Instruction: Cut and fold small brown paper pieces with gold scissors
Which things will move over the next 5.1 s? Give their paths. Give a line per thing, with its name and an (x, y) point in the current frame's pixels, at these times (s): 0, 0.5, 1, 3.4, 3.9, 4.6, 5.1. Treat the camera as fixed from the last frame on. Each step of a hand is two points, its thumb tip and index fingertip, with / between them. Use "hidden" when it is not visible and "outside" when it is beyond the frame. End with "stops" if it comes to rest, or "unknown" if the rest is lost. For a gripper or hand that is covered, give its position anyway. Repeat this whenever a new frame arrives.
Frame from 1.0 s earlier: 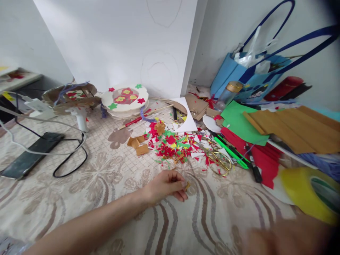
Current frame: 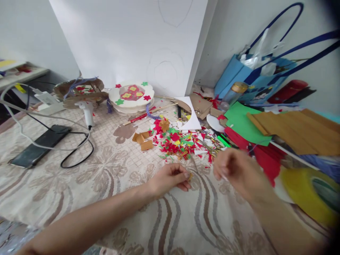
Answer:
small folded brown paper piece: (190, 176) (190, 173) (185, 172) (189, 175) (189, 173) (188, 173) (187, 170)
gold scissors: (220, 157) (220, 157) (220, 157) (220, 157) (220, 157) (224, 156) (235, 153)
left hand: (193, 175)/(188, 178) (193, 171)/(188, 175) (185, 168)/(184, 174) (190, 174)/(186, 176) (189, 173)/(186, 175) (188, 172)/(186, 175) (188, 169)/(184, 173)

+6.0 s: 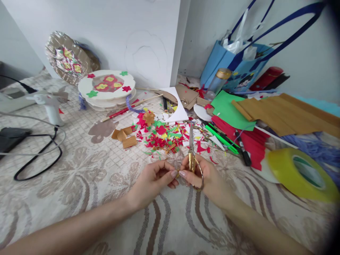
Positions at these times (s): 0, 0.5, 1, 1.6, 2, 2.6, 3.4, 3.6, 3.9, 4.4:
small folded brown paper piece: (178, 173) (179, 172) (179, 173) (178, 175) (178, 174) (177, 174) (175, 165) (171, 157) (167, 153) (167, 153)
gold scissors: (192, 160) (193, 160) (193, 160) (190, 160) (191, 160) (191, 161) (192, 164) (190, 170) (188, 179) (188, 180)
left hand: (179, 172)/(177, 175) (182, 178)/(178, 179) (180, 172)/(177, 177) (182, 180)/(177, 178) (182, 179)/(177, 179) (180, 171)/(176, 177) (177, 166)/(173, 170) (172, 160)/(169, 164) (169, 155)/(167, 159) (170, 157)/(168, 161)
right hand: (181, 172)/(184, 168) (182, 170)/(186, 167) (181, 170)/(185, 167) (180, 172)/(184, 169) (180, 171)/(184, 168) (179, 171)/(183, 169) (187, 168)/(186, 171) unknown

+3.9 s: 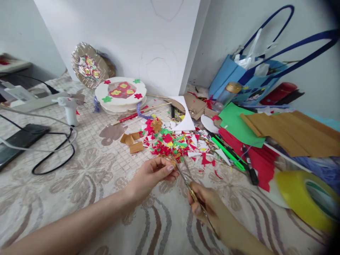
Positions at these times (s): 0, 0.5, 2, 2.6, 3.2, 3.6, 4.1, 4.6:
small folded brown paper piece: (173, 164) (173, 163) (185, 187) (184, 188) (183, 183) (175, 168) (174, 165) (173, 165)
gold scissors: (192, 192) (191, 193) (203, 177) (203, 178) (202, 176) (194, 195) (192, 197) (191, 196)
left hand: (175, 167)/(173, 169) (176, 168)/(173, 171) (187, 196)/(183, 192) (187, 192)/(182, 193) (185, 186)/(181, 188) (178, 171)/(175, 174) (175, 169)/(173, 172) (175, 169)/(173, 172)
right hand: (186, 205)/(194, 207) (185, 202)/(191, 208) (187, 186)/(192, 182) (185, 186)/(192, 183) (190, 181)/(192, 185) (187, 204)/(194, 208) (183, 205)/(194, 209) (182, 202)/(193, 208)

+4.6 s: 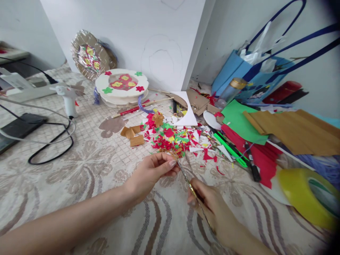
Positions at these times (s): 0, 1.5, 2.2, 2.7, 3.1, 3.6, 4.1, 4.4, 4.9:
small folded brown paper piece: (175, 158) (175, 159) (175, 159) (176, 162) (176, 162) (177, 164) (178, 165) (178, 165) (178, 168)
left hand: (177, 162)/(175, 165) (177, 162)/(175, 165) (177, 163)/(176, 167) (179, 164)/(176, 167) (179, 164)/(177, 168) (179, 165)/(176, 169) (180, 167)/(178, 171) (180, 168)/(177, 171) (181, 171)/(178, 174)
right hand: (183, 195)/(194, 202) (181, 197)/(194, 203) (185, 195)/(193, 203) (182, 197)/(195, 204) (185, 195)/(196, 204) (185, 198)/(199, 204) (186, 195)/(199, 203) (187, 195)/(198, 205) (188, 203)/(200, 205)

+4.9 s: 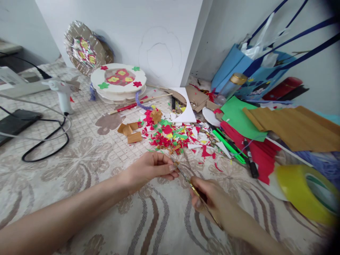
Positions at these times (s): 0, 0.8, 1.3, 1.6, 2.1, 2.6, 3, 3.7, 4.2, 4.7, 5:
small folded brown paper piece: (176, 165) (176, 166) (176, 169) (177, 164) (177, 167) (176, 169) (176, 169) (179, 173) (182, 179) stops
gold scissors: (194, 188) (195, 189) (197, 189) (195, 187) (197, 189) (197, 189) (197, 189) (215, 152) (216, 154) stops
left hand: (178, 168)/(176, 171) (179, 170)/(175, 172) (178, 173)/(176, 174) (179, 167)/(176, 168) (179, 169)/(176, 172) (178, 173)/(175, 174) (178, 173)/(175, 175) (178, 173)/(177, 175) (177, 181)/(183, 180) (178, 179)/(184, 179) (178, 176)/(183, 179)
right hand: (185, 199)/(198, 201) (188, 193)/(198, 203) (190, 194)/(201, 201) (188, 189)/(197, 198) (190, 197)/(201, 201) (190, 197)/(202, 202) (190, 195)/(201, 203) (217, 157)/(217, 154) (186, 184)/(185, 185) (187, 180)/(187, 185) (189, 181)/(187, 184)

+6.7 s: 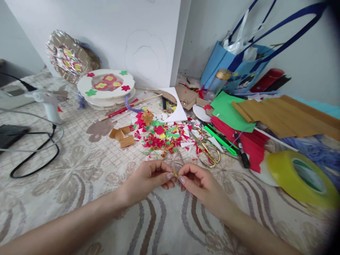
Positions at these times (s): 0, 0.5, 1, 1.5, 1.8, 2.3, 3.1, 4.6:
black smartphone: (10, 137) (10, 137) (10, 137) (10, 137) (10, 137) (10, 137) (10, 137) outside
left hand: (175, 176)/(174, 178) (177, 178)/(174, 181) (171, 177)/(174, 177) (175, 177)/(173, 172) (174, 177)/(173, 171) (176, 177)/(172, 170) (174, 176)/(173, 176) (35, 206)/(14, 178)
right hand: (180, 178)/(180, 180) (178, 176)/(179, 182) (178, 176)/(178, 182) (178, 178)/(178, 177) (176, 182)/(177, 177) (179, 179)/(178, 178) (181, 173)/(183, 176) (180, 169)/(181, 172)

